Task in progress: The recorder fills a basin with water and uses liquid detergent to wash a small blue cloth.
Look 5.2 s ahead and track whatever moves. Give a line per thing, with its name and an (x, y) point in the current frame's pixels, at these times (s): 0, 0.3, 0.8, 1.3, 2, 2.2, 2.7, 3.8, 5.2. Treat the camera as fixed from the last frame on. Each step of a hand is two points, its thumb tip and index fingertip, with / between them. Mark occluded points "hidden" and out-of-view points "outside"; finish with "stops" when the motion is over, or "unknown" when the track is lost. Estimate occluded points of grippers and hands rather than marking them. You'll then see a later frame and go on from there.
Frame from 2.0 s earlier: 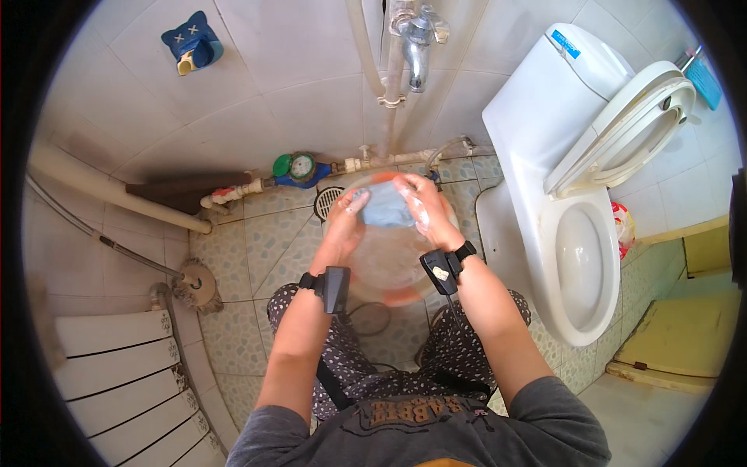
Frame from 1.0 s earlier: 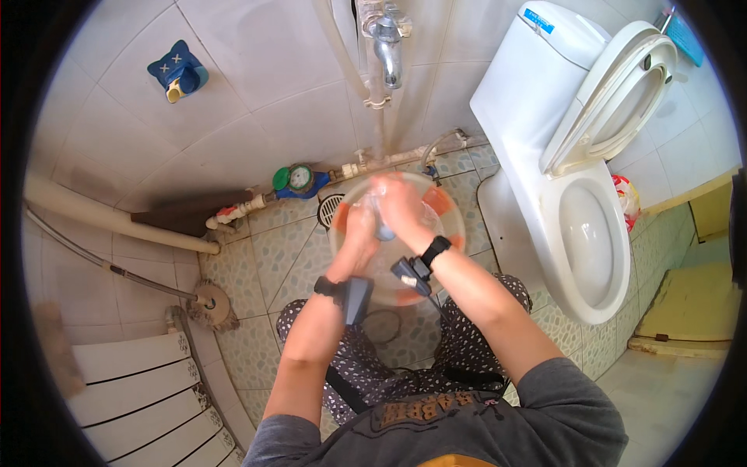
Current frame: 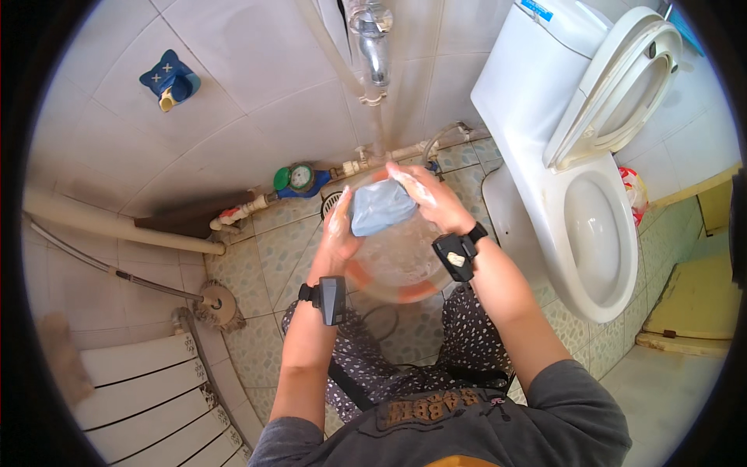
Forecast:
small light blue cloth: (382, 205) (377, 196) (353, 184) (346, 195) (366, 192) (375, 192) (350, 193) (346, 176) (408, 159)
left hand: (347, 188)/(364, 186) (361, 198)/(359, 182) (335, 174)/(351, 157) (306, 184)/(330, 155) (310, 197)/(320, 178) (338, 207)/(333, 192) (344, 186)/(358, 187) (311, 161)/(334, 153) (424, 100)/(428, 96)
right hand: (398, 176)/(391, 181) (399, 180)/(394, 180) (380, 226)/(370, 221) (400, 199)/(392, 177) (412, 170)/(407, 146) (409, 164)/(413, 161) (348, 203)/(355, 196) (289, 108)/(291, 101) outside/(272, 7)

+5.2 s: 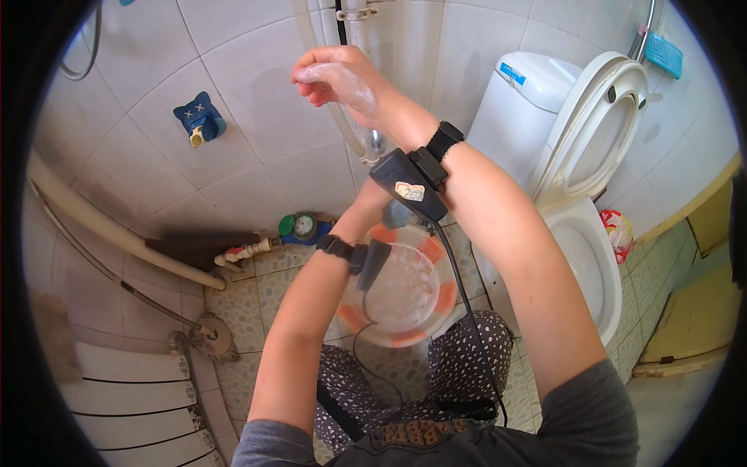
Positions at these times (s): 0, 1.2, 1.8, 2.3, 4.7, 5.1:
small light blue cloth: (397, 214) (384, 231) hidden hidden (388, 218) (392, 209)
left hand: (411, 164)/(415, 160) (388, 203)/(386, 204) (400, 206)/(398, 197) (387, 190)/(384, 188) (369, 199)/(377, 196) (376, 190)/(386, 193)
right hand: (299, 74)/(296, 83) (370, 158)/(368, 175) (373, 190)/(382, 192) (367, 157)/(374, 172) (396, 174)/(393, 180) (394, 185)/(396, 191)

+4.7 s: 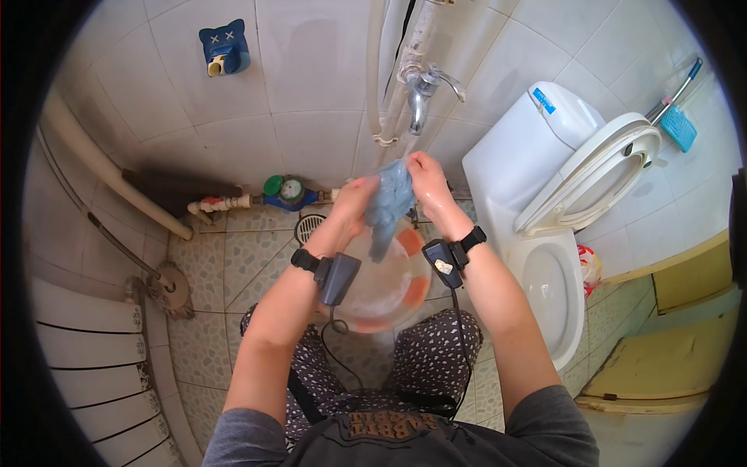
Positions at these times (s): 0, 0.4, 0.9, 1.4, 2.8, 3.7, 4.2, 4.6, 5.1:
small light blue cloth: (389, 202) (396, 194) (376, 195) (394, 198) (377, 199) (391, 195) (386, 194) (381, 198) (374, 210)
left hand: (374, 178)/(382, 177) (386, 171)/(392, 176) (359, 181)/(363, 176) (365, 194)/(368, 181) (376, 221)/(383, 218) (406, 234)/(412, 227) (368, 197)/(384, 187) (366, 194)/(381, 181) (358, 218)/(369, 206)
right hand: (409, 160)/(404, 166) (406, 170)/(405, 177) (389, 169)/(383, 179) (404, 158)/(399, 170) (399, 173)/(393, 171) (408, 163)/(399, 155) (395, 189)/(387, 181) (409, 195)/(410, 194) (401, 183)/(393, 194)

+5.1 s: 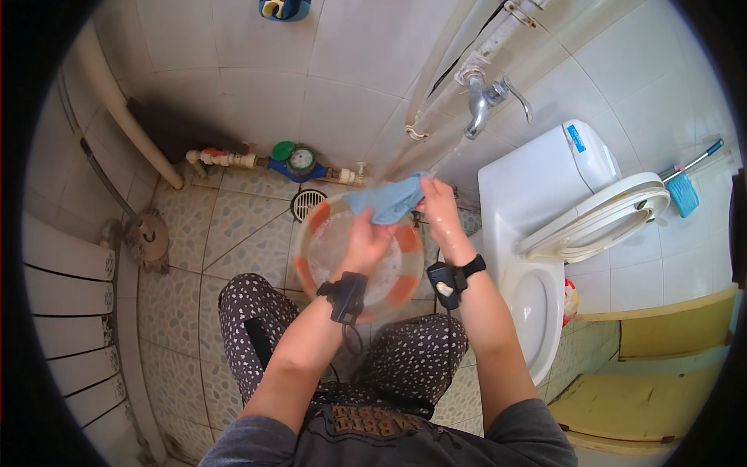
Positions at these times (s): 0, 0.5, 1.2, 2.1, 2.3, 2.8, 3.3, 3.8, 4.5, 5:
small light blue cloth: (389, 200) (408, 199) (402, 198) (411, 188) (409, 187) (404, 185) (386, 171) hidden hidden hidden
left hand: (370, 204)/(383, 195) (407, 223)/(409, 220) (388, 213)/(400, 208) (397, 172)/(414, 171) (390, 171)/(402, 174) (407, 178)/(421, 182) (402, 157)/(423, 168) (394, 164)/(411, 175) (412, 158)/(414, 175) unknown
right hand: (423, 179)/(412, 188) (427, 167)/(416, 171) (424, 172)/(413, 176) (427, 170)/(426, 173) (398, 181)/(400, 169) (427, 170)/(421, 161) (381, 175)/(393, 159) (402, 163)/(412, 157) (407, 153)/(418, 150) (388, 162)/(402, 155)

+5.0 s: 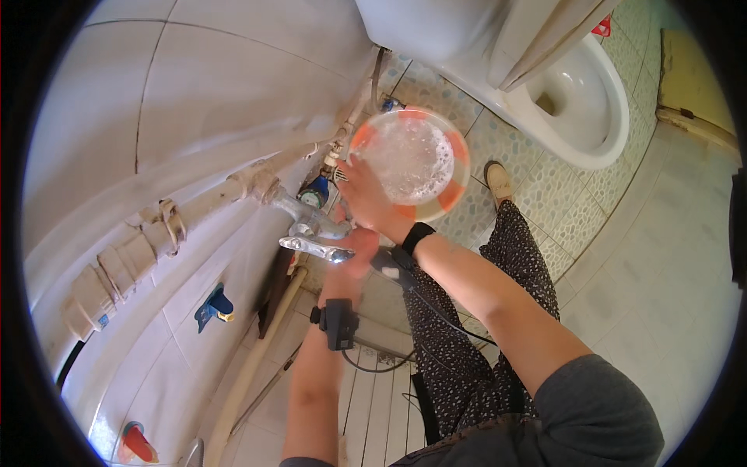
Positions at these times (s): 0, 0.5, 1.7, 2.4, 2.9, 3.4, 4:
small light blue cloth: hidden hidden hidden (357, 212) (365, 210) (379, 192) (370, 199)
right hand: (337, 208)/(331, 186) (329, 222)/(330, 201) (351, 204)/(349, 189) (361, 211)/(360, 203) (383, 203)/(383, 192) (393, 193)/(391, 187) (394, 236)/(386, 229)

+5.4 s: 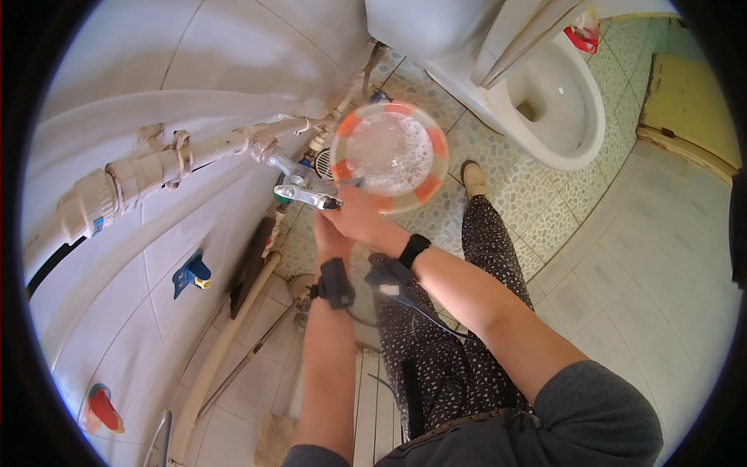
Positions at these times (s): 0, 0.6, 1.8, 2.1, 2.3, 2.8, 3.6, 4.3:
small light blue cloth: (350, 183) (331, 172) (338, 173) hidden hidden hidden hidden hidden
left hand: (328, 198)/(342, 187) (320, 178)/(335, 167) (333, 168)/(347, 158) (349, 170)/(349, 151) (333, 169)/(350, 157) (326, 172)/(344, 159) (330, 180)/(344, 165) (326, 170)/(349, 159)
right hand: (329, 204)/(332, 186) (328, 196)/(330, 176) (333, 172)/(339, 154) (333, 178)/(339, 152) (339, 160)/(346, 135) (329, 175)/(331, 149) (326, 180)/(325, 158) (335, 176)/(331, 145)

